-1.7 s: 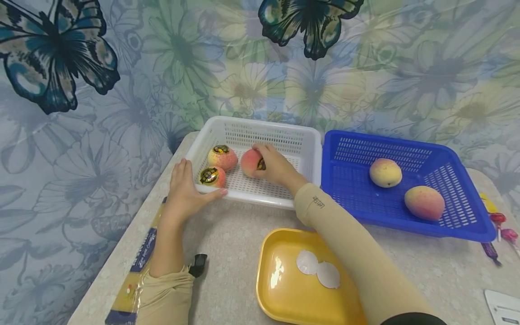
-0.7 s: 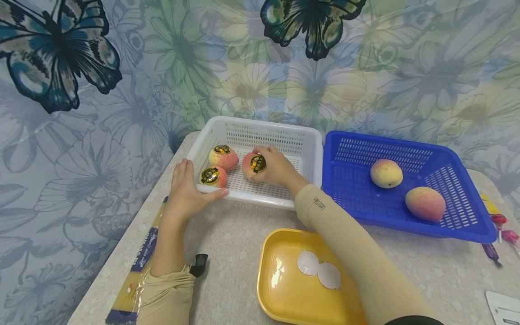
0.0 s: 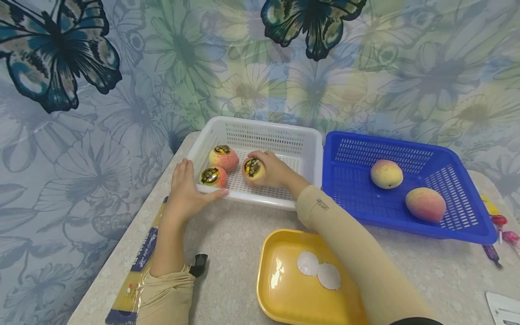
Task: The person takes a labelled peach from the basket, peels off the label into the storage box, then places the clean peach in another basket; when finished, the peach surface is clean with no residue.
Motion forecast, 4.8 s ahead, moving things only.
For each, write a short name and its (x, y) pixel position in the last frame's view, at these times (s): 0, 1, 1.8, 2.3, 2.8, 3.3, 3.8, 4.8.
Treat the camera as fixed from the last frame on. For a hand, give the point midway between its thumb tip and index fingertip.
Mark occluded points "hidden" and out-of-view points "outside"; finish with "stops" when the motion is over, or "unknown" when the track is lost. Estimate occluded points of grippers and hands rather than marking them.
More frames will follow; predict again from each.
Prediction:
pink and yellow peach: (254, 172) (269, 164) (282, 188) (281, 198) (281, 198) (285, 197) (284, 197) (296, 195)
round black-gold label with white back: (253, 167) (266, 161) (280, 188) (278, 196) (279, 197) (284, 193) (283, 190) (272, 187)
left hand: (201, 175) (201, 175) (259, 187) (269, 199) (268, 203) (276, 201) (267, 200) (260, 190)
right hand: (242, 170) (253, 164) (265, 191) (264, 199) (263, 200) (266, 199) (266, 198) (278, 195)

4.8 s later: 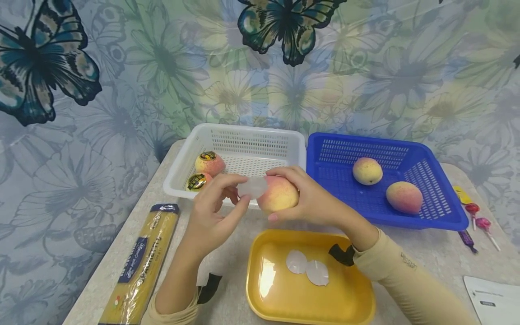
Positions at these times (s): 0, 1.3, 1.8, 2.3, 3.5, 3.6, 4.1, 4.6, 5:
pink and yellow peach: (278, 195) (334, 186) (351, 183) (387, 165) (394, 170) stops
round black-gold label with white back: (253, 187) (277, 260) (283, 259) (285, 262) (279, 262) stops
left hand: (241, 191) (266, 255) (269, 257) (266, 257) (207, 182) (197, 180) (185, 180) stops
right hand: (261, 196) (320, 182) (337, 179) (377, 158) (387, 162) (388, 159) (356, 147) (264, 153) (219, 172)

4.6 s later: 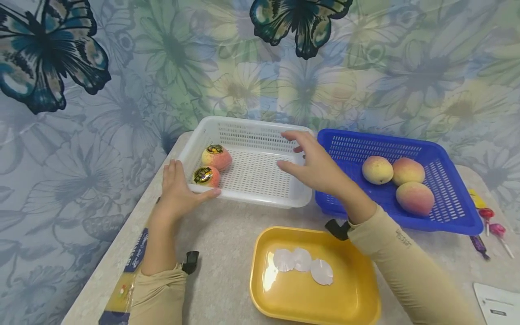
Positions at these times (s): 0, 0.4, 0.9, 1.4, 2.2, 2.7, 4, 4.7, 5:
red and yellow peach: (206, 178) (206, 178) (206, 178) (207, 177) (211, 177) (223, 171) (281, 170) (288, 183) (291, 185)
round black-gold label with white back: (203, 174) (203, 174) (203, 174) (202, 175) (208, 177) (218, 168) (278, 165) (284, 180) (288, 179)
right hand: (273, 149) (227, 167) (211, 173) (202, 177) (205, 178) (212, 172) (270, 170) (276, 183) (278, 185)

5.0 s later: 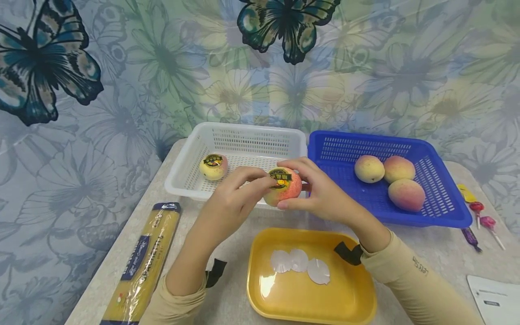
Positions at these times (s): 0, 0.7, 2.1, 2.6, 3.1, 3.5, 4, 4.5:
red and yellow peach: (283, 186) (289, 194) (368, 183) (372, 185) (391, 180) (383, 184) (371, 192) (369, 194)
round black-gold label with white back: (279, 179) (271, 175) (327, 294) (330, 301) (324, 301) stops
left hand: (265, 189) (255, 176) (319, 289) (320, 299) (301, 250) (221, 182) (192, 180) (189, 181)
right hand: (270, 186) (280, 194) (357, 181) (360, 182) (376, 177) (369, 183) (360, 189) (357, 192)

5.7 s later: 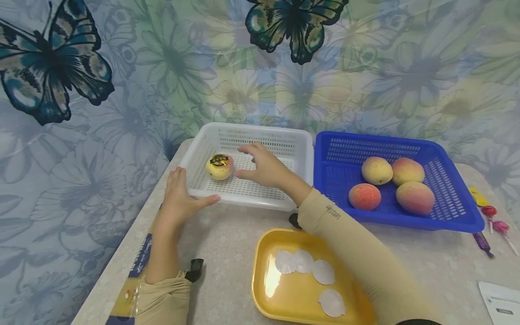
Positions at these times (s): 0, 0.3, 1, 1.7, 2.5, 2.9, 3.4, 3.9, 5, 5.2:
yellow blushed peach: (220, 166) (220, 166) (220, 167) (221, 168) (222, 171) (221, 172) (232, 163) (263, 163) (319, 231) (324, 238)
round black-gold label with white back: (219, 160) (219, 160) (219, 160) (219, 166) (218, 170) (216, 171) (227, 160) (258, 160) (316, 234) (323, 242)
right hand: (230, 161) (218, 165) (215, 166) (215, 168) (213, 171) (212, 173) (222, 164) (248, 164) (305, 232) (311, 238)

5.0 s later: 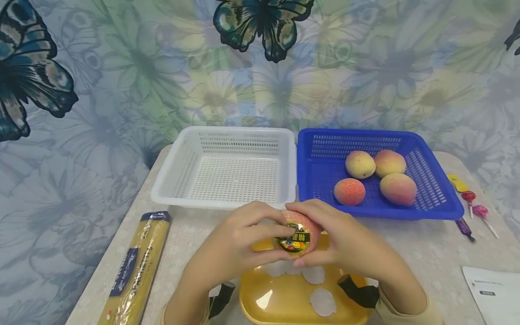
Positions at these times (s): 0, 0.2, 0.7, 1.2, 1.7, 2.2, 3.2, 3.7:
yellow blushed peach: (298, 234) (303, 241) (309, 233) (313, 225) (342, 203) (354, 194) (375, 174) (345, 169)
round black-gold label with white back: (294, 237) (302, 245) (304, 235) (279, 217) (290, 284) (299, 302) stops
left hand: (285, 246) (292, 254) (296, 243) (271, 207) (288, 269) (295, 292) (226, 192) (187, 183)
right hand: (283, 235) (289, 242) (294, 235) (302, 223) (332, 200) (345, 193) (364, 171) (334, 164)

